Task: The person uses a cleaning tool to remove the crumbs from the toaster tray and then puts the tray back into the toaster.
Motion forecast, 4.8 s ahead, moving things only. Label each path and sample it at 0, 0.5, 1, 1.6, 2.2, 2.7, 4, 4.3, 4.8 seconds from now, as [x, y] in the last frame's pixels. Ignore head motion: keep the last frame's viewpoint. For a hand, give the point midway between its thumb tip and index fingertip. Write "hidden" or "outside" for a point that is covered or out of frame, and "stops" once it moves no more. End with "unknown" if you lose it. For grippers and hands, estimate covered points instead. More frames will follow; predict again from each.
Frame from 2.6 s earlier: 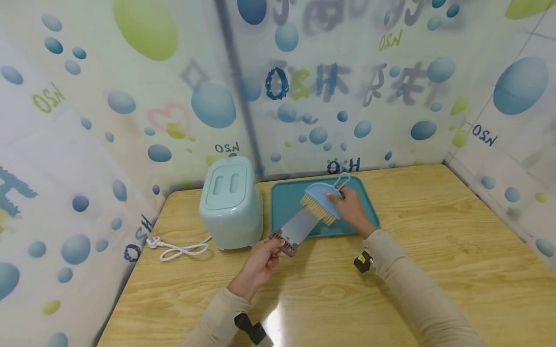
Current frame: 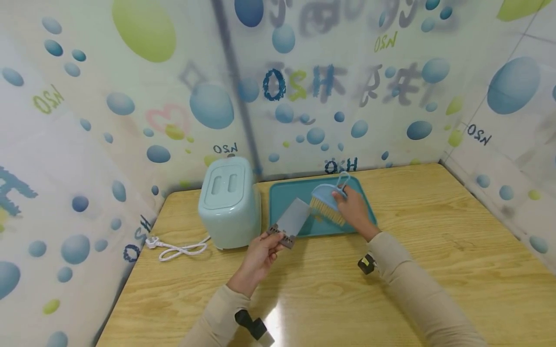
metal toaster crumb tray: [291, 222] [290, 222] [289, 226] [283, 236] [289, 230] [290, 230] [290, 229] [290, 229] [286, 226]
light blue hand brush: [329, 200] [323, 197] [305, 207] [297, 216] [304, 212] [312, 206] [314, 202] stops
right hand: [331, 190] [330, 187] [311, 196] [300, 203] [308, 200] [317, 197] stops

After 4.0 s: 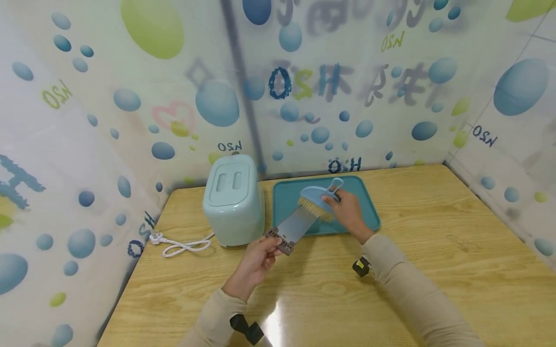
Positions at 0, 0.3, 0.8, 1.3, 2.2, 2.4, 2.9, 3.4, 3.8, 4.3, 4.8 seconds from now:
light blue hand brush: [318, 200] [318, 200] [320, 201] [326, 200] [333, 202] [333, 203] [349, 195] [377, 192] [399, 192] [401, 201] [401, 204]
right hand: [320, 195] [319, 195] [320, 196] [325, 194] [333, 193] [336, 193] [355, 185] [388, 187] [408, 186] [408, 196] [410, 198]

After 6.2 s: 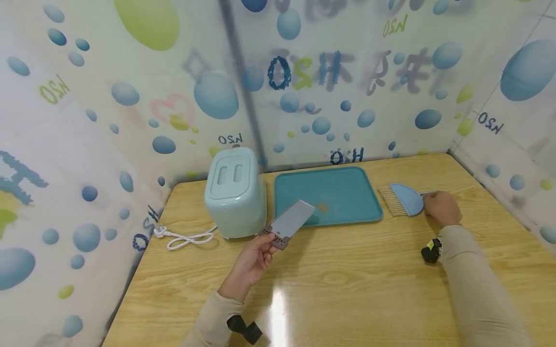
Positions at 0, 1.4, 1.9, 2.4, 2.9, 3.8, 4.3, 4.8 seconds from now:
metal toaster crumb tray: [290, 223] [260, 249] [249, 255] [241, 264] [228, 265] [236, 257] [238, 247] [240, 242]
left hand: [269, 235] [238, 269] [228, 278] [219, 285] [212, 288] [226, 275] [230, 262] [234, 247]
right hand: [421, 202] [352, 165] [322, 164] [281, 172] [253, 184] [235, 196] stops

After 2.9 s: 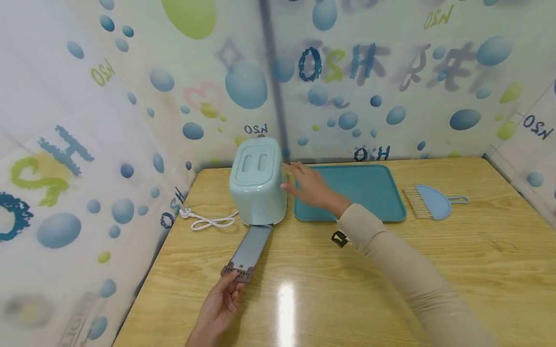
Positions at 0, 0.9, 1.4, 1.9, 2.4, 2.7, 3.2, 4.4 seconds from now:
metal toaster crumb tray: [249, 251] [256, 244] [259, 235] [260, 230] stops
left hand: [233, 271] [246, 260] [250, 248] [255, 235] [256, 232] [257, 228] [262, 230] [263, 229]
right hand: [277, 174] [259, 185] [259, 185] [260, 185] [259, 186] [259, 186] [258, 187] [255, 190]

